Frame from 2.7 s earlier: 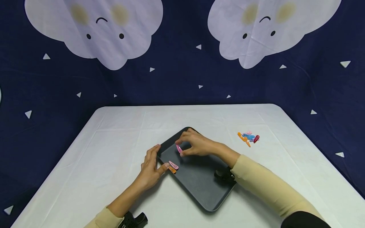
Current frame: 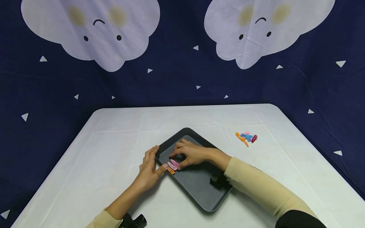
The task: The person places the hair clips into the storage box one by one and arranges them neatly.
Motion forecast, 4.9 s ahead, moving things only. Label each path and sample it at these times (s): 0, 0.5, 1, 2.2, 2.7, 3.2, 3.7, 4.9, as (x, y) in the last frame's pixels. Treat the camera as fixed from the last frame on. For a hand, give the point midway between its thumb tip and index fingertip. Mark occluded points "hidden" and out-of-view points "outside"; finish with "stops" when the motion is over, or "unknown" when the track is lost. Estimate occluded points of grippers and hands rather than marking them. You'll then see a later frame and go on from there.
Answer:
right hand: (174, 164) (174, 161) (175, 156) (203, 133) (218, 130) (231, 129) (242, 130) (243, 139)

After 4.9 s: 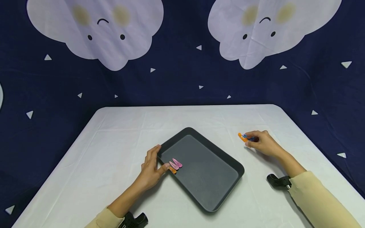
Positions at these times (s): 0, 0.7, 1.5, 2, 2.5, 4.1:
orange hair clip: (246, 141) hidden hidden hidden (249, 141) (233, 130)
right hand: (246, 139) (242, 145) (249, 140) (249, 141) (249, 141) (233, 131)

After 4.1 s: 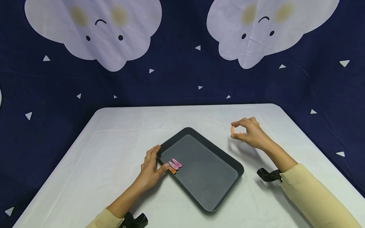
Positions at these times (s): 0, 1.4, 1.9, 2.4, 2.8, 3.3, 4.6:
orange hair clip: (233, 130) (197, 134) (187, 142) (182, 148) (180, 152) (180, 157) (180, 161)
right hand: (233, 131) (196, 136) (186, 143) (181, 149) (179, 154) (179, 158) (178, 162)

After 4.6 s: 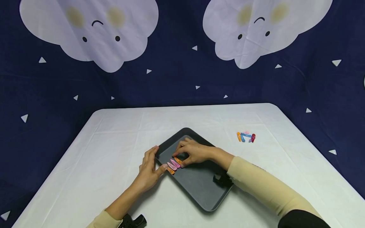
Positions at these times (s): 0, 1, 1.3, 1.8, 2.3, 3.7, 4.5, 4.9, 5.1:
right hand: (177, 162) (176, 160) (180, 155) (190, 143) (210, 132) (248, 133) (253, 140) stops

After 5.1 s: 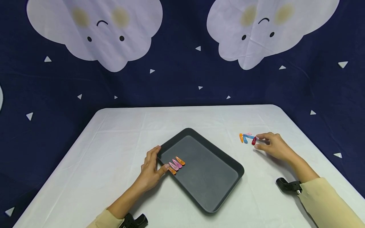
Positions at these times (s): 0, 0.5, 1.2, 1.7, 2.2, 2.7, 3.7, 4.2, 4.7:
red hair clip: (254, 141) (254, 140) (254, 139) (254, 140) (254, 136) (244, 131) (220, 128) (209, 131) (197, 136)
right hand: (257, 141) (256, 140) (254, 140) (254, 140) (254, 137) (245, 132) (220, 129) (208, 132) (196, 138)

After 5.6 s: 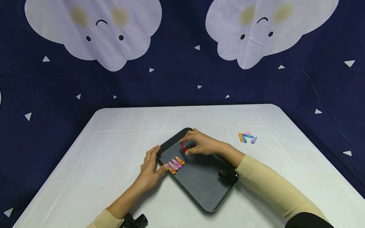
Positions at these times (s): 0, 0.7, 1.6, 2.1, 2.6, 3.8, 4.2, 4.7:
red hair clip: (184, 147) (181, 154) (182, 157) stops
right hand: (183, 148) (181, 155) (181, 159) (181, 159) (181, 159) (193, 139) (206, 131) (223, 128)

